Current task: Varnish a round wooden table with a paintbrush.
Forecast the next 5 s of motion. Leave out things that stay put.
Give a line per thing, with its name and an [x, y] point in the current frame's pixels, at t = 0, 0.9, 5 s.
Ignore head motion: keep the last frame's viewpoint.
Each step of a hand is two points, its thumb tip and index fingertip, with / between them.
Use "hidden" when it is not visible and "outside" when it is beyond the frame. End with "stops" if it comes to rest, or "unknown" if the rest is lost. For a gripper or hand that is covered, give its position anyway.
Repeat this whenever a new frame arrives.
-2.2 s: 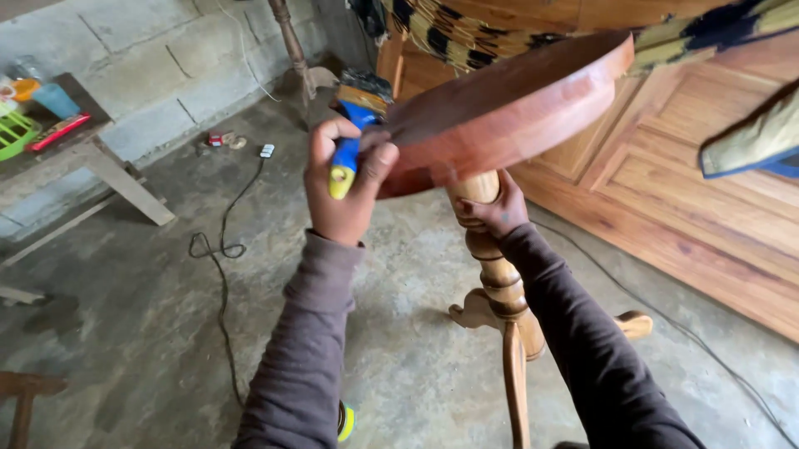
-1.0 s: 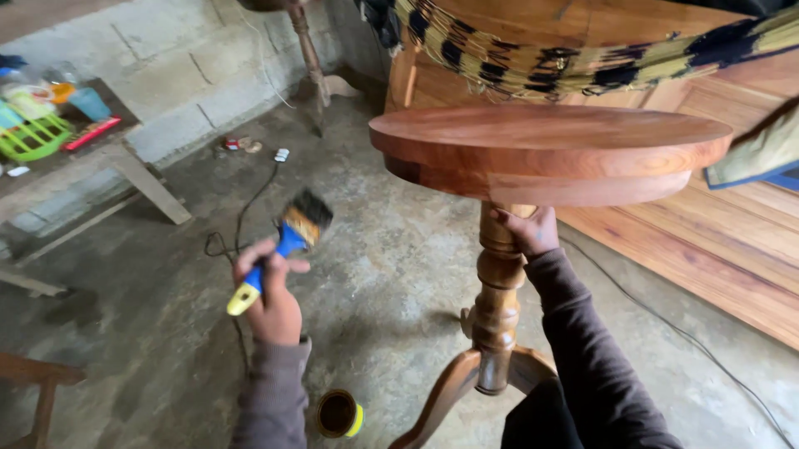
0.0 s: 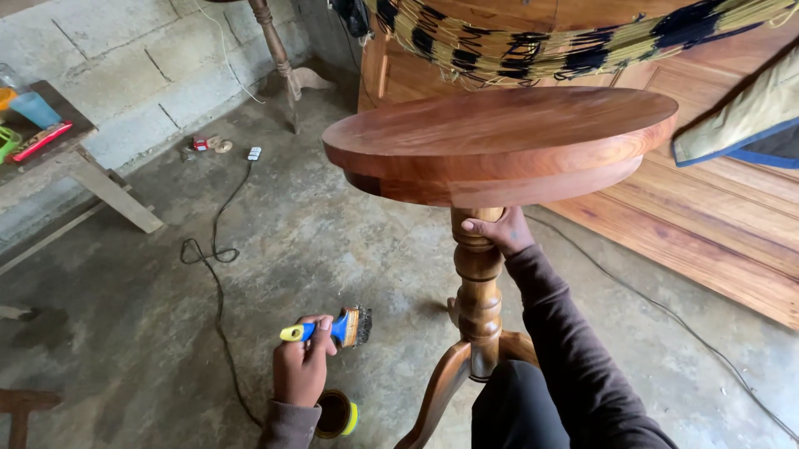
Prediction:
blue and yellow paintbrush: [332, 329] [329, 329] [297, 403]
left hand: [324, 322]/[329, 326] [322, 316]/[326, 321] [289, 394]/[291, 404]

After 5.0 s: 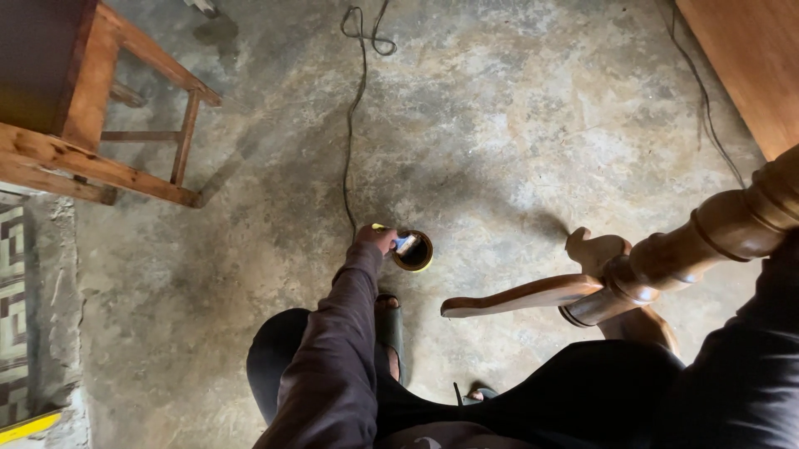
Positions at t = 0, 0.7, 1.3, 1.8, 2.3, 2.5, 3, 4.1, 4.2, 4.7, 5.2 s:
blue and yellow paintbrush: [397, 242] [390, 241] [389, 240] [384, 238] [402, 179] [426, 162] [634, 204] outside outside outside outside
left hand: [395, 231]/[392, 239] [382, 228]/[383, 236] [379, 226]/[382, 235] [362, 222]/[367, 231] [378, 172]/[383, 188] [402, 148]/[411, 154] [552, 190]/[595, 178] outside [771, 139]/[761, 100] [770, 121]/[774, 93] [738, 86]/[757, 67]

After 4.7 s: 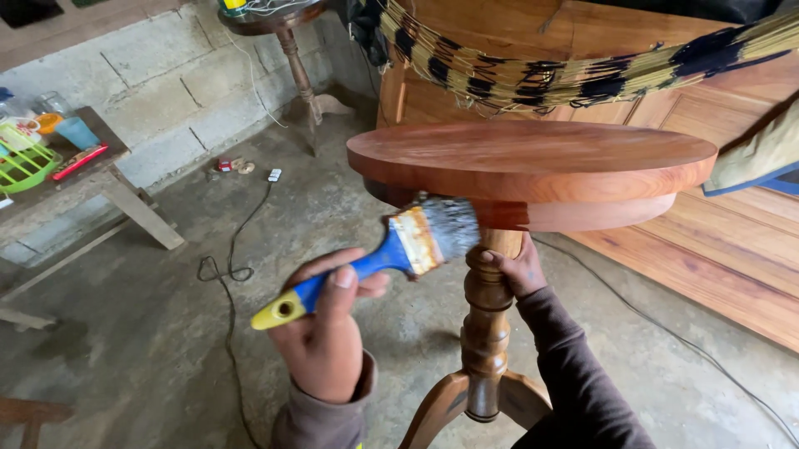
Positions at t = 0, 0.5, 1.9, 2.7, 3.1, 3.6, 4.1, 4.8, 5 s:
round wooden pedestal table: [524, 176] [532, 176] [525, 176] [502, 172] [501, 170] [505, 175] [515, 180] [514, 173] [506, 178]
blue and yellow paintbrush: [385, 257] [380, 247] [331, 254] [514, 310] [486, 287] [480, 298] [383, 323] [474, 311] [491, 294]
left hand: [344, 271]/[352, 253] [332, 259]/[345, 243] [304, 271]/[312, 256] [509, 330]/[496, 294] [476, 308]/[462, 281] [485, 312]/[469, 285] [364, 342]/[363, 311] [450, 334]/[443, 308] [476, 319]/[467, 291]
right hand: [485, 252]/[498, 220] [486, 252]/[495, 220] [484, 256]/[494, 222] [476, 257]/[479, 233] [478, 249]/[489, 216] [471, 251]/[485, 218] [480, 252]/[494, 218] [498, 235]/[492, 216] [473, 250]/[473, 229]

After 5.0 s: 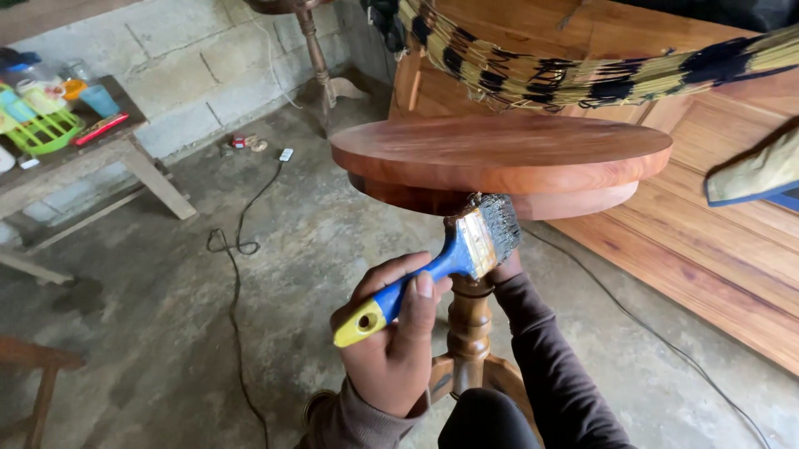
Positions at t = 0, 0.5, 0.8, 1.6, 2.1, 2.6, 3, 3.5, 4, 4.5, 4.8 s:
round wooden pedestal table: [497, 167] [497, 164] [511, 166] [536, 180] [514, 181] [504, 167] [502, 168] [493, 164] stops
blue and yellow paintbrush: [442, 266] [347, 248] [318, 243] [406, 281] [315, 255] [388, 273] [554, 329] [397, 277] [561, 300] [418, 291] [540, 326]
left hand: [425, 285]/[422, 262] [325, 262]/[323, 247] [293, 256]/[295, 244] [398, 317]/[386, 287] [305, 278]/[299, 252] [393, 301]/[380, 271] [555, 362]/[546, 328] [404, 306]/[393, 278] [562, 333]/[559, 303] [446, 327]/[447, 302] [529, 377]/[545, 361]
right hand: [460, 234]/[462, 215] [466, 240]/[477, 208] [476, 238]/[484, 205] [486, 232]/[490, 226] [479, 242]/[483, 225] [465, 225]/[475, 215] [469, 229]/[474, 223] [462, 224]/[476, 206] [460, 223]/[469, 213] [464, 223]/[476, 209] [473, 226]/[483, 211]

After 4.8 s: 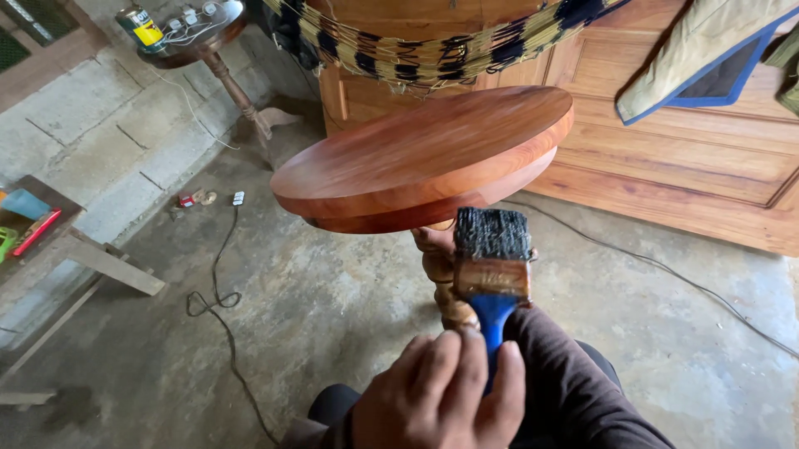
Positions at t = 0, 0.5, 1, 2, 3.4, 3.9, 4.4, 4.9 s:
round wooden pedestal table: [426, 163] [426, 166] [425, 170] [438, 165] [407, 178] [370, 170] [363, 161] [379, 161]
blue and yellow paintbrush: [492, 309] [517, 273] [496, 301] [406, 302] [419, 159] [406, 158] [418, 157] [588, 275]
left hand: [497, 357]/[503, 339] [530, 329]/[528, 297] [518, 331]/[518, 308] [432, 346]/[431, 322] [379, 163]/[390, 147] [377, 170]/[389, 150] [416, 177]/[414, 136] [407, 166]/[419, 142]
right hand: [426, 223]/[432, 207] [445, 236]/[447, 219] [436, 221]/[436, 207] [432, 229]/[433, 211] [402, 236]/[416, 198] [445, 262]/[466, 229] [442, 163]/[443, 131] [550, 262]/[561, 250]

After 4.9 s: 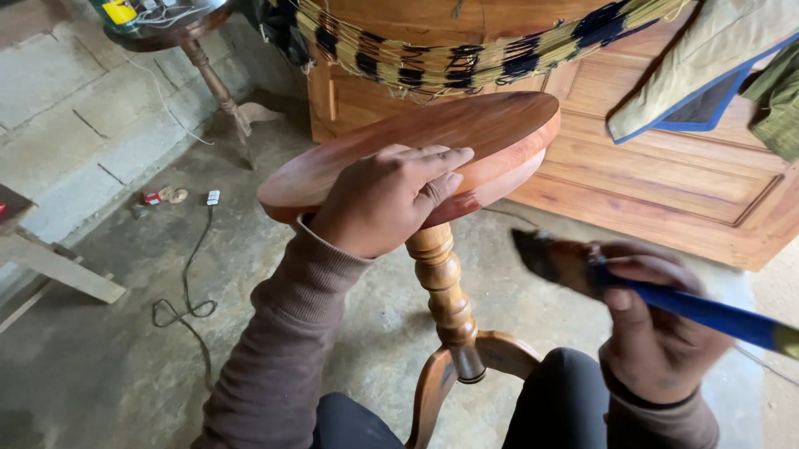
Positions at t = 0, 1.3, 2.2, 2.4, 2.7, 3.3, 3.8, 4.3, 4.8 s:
round wooden pedestal table: [418, 168] [426, 174] [439, 169] [442, 169] [448, 168] stops
blue and yellow paintbrush: [649, 293] [648, 212] [642, 196] [637, 225] [527, 284] [643, 194] [563, 273] [600, 227] [631, 184]
left hand: [450, 175]/[461, 149] [429, 173]/[444, 166] [426, 175]/[441, 166] [429, 175]/[442, 166] [431, 178]/[444, 167] [426, 183]/[442, 172] [426, 184]/[442, 172] [417, 196]/[435, 179] [414, 203]/[432, 188]
right hand: [607, 279]/[616, 267] [616, 202]/[637, 197] [613, 188]/[626, 183] [600, 214]/[625, 204] [508, 275]/[522, 267] [616, 183]/[631, 177] [543, 261]/[556, 256] [578, 223]/[593, 214] [605, 179]/[618, 171]

